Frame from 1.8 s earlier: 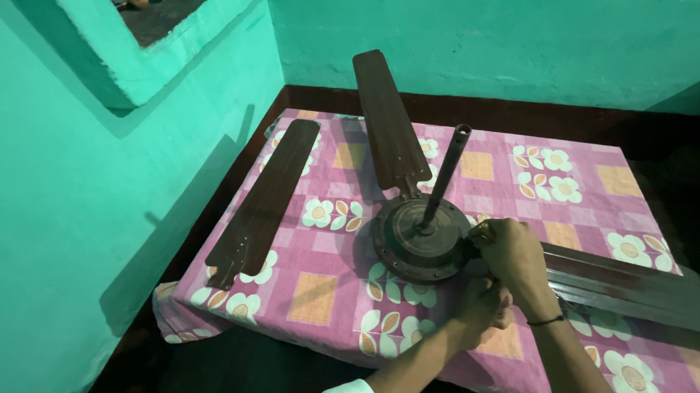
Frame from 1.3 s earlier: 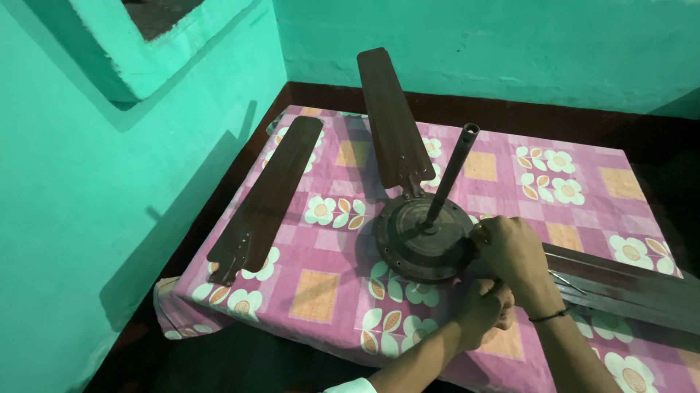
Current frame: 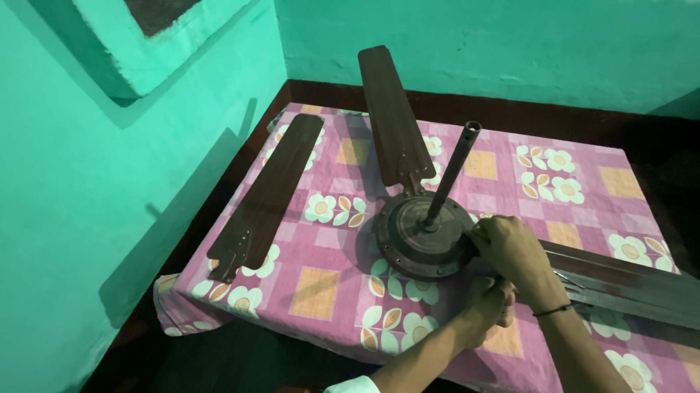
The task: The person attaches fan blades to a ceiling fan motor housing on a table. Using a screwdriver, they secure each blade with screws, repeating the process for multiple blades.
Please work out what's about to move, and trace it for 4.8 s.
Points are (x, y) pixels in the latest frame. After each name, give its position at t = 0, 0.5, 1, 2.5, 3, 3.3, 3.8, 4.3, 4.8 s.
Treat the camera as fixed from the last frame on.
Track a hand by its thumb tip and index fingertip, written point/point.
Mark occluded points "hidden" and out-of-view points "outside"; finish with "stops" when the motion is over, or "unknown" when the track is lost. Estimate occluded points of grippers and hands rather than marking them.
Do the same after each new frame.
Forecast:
yellow-handled screwdriver: hidden hidden hidden hidden (563, 226) (541, 233) (531, 209) (526, 209) (521, 209)
glossy brown fan blade: (615, 285) (614, 286) (616, 288) (617, 296) (604, 292) (605, 296) (604, 295) (603, 295) (623, 305)
left hand: (512, 282)/(513, 293) (514, 280)/(515, 294) (512, 277)/(516, 292) (510, 278)/(514, 295) (509, 280)/(523, 299) (505, 277)/(496, 302) (509, 279)/(515, 301) (506, 278)/(521, 303) (504, 218)/(500, 220)
right hand: (474, 234)/(486, 239) (475, 234)/(483, 234) (476, 233)/(486, 234) (476, 229)/(486, 231) (588, 176)/(576, 203) (553, 205)/(555, 216) (548, 199)/(571, 175) (547, 204)/(564, 177) (538, 198)/(551, 178)

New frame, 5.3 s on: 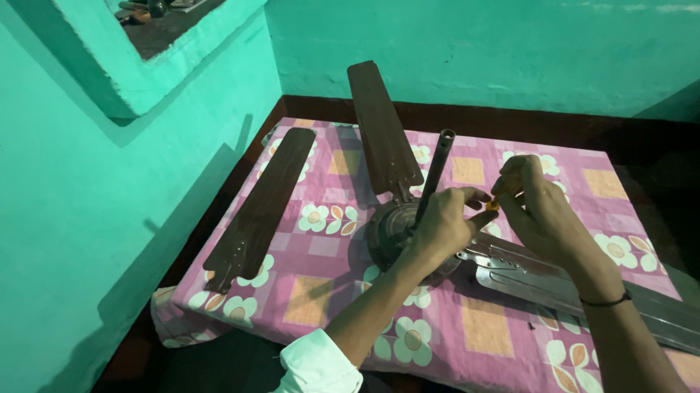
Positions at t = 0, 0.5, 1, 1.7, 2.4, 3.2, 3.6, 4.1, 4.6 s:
left hand: (499, 215)/(492, 200) (494, 205)/(492, 195) (497, 201)/(490, 202) (496, 210)/(494, 200) (492, 205)/(483, 196) stops
right hand: (503, 196)/(513, 179) (503, 195)/(505, 164) (492, 179)/(490, 155) (498, 176)/(514, 170) (491, 180)/(496, 173) (492, 184)/(502, 175) (484, 188)/(494, 173) (494, 182)/(506, 176) (494, 180)/(514, 181)

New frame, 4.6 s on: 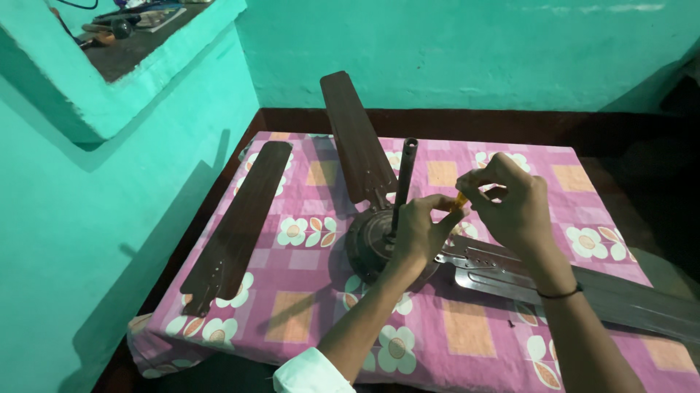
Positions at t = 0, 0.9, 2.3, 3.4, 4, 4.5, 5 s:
yellow-handled screwdriver: (458, 203) (456, 200) (466, 202) (486, 219) (472, 225) stops
left hand: (465, 208)/(459, 199) (458, 210)/(463, 206) (425, 239)/(431, 240) (439, 255)/(443, 244) (437, 254)/(438, 241) (431, 255)/(439, 232) (434, 256)/(439, 238)
right hand: (462, 184)/(481, 184) (461, 186)/(478, 177) (478, 179)/(499, 168) (500, 200)/(523, 179) (491, 215)/(502, 187) (487, 214)/(497, 186) (485, 217)/(496, 190)

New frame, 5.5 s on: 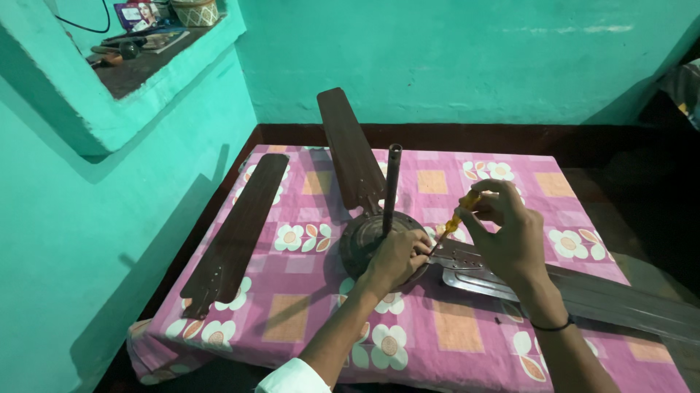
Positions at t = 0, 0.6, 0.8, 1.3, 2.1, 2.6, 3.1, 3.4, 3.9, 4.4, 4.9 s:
yellow-handled screwdriver: (452, 225) (449, 225) (448, 225) (446, 226) (444, 224) (444, 220) (445, 222) (441, 224) stops
left hand: (426, 255)/(429, 243) (426, 257)/(433, 246) (426, 259)/(433, 245) (430, 258)/(435, 245) (433, 258)/(433, 249) (431, 260)/(426, 253) (428, 261)/(427, 253) (428, 260)/(428, 252) (435, 250)/(438, 244) (438, 253)/(440, 245) (435, 240)/(446, 239)
right hand: (462, 211)/(477, 190) (461, 211)/(472, 195) (458, 211)/(468, 196) (456, 212)/(463, 199) (451, 207)/(457, 195) (451, 200)/(458, 191) (449, 203)/(466, 196) (448, 208)/(461, 199) (437, 202)/(450, 194) (437, 205)/(457, 198) (440, 202)/(452, 196)

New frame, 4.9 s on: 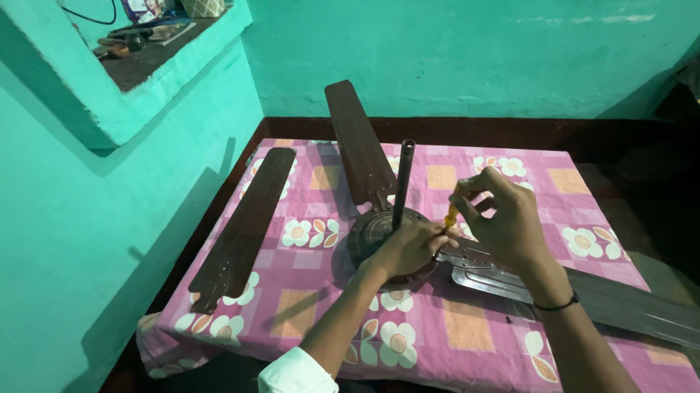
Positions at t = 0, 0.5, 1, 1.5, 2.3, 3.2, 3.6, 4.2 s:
left hand: (446, 233)/(458, 233) (458, 230)/(461, 223) (460, 215)/(461, 206) (464, 220)/(464, 213) (464, 229)/(464, 214) (456, 223)/(463, 216) (458, 226)/(461, 211) (457, 223)/(456, 218)

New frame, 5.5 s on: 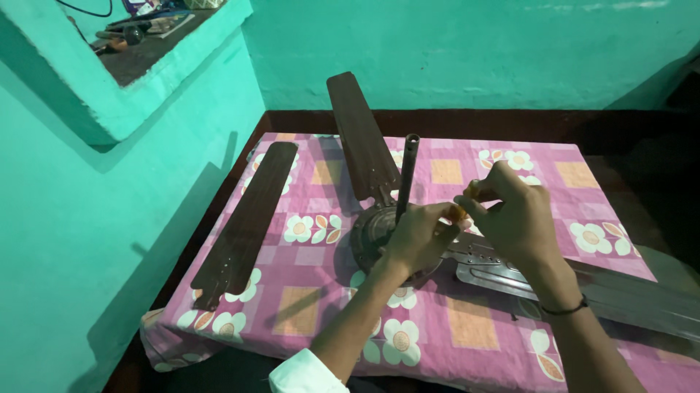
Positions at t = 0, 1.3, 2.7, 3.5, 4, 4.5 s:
yellow-handled screwdriver: (458, 213) (462, 214) (454, 212) (457, 212) (455, 208) (467, 195)
glossy brown fan blade: (582, 288) (582, 288) (582, 288) (582, 288) (578, 291) (567, 286)
left hand: (468, 227)/(464, 218) (459, 228)/(465, 218) (460, 222)/(458, 218) (459, 227)/(454, 227) (462, 221)/(456, 216) (476, 207)/(466, 210)
right hand: (460, 199)/(484, 192) (466, 197)/(466, 178) (459, 195)/(456, 175) (462, 201)/(460, 180) (459, 200)/(459, 172) (480, 188)/(473, 154)

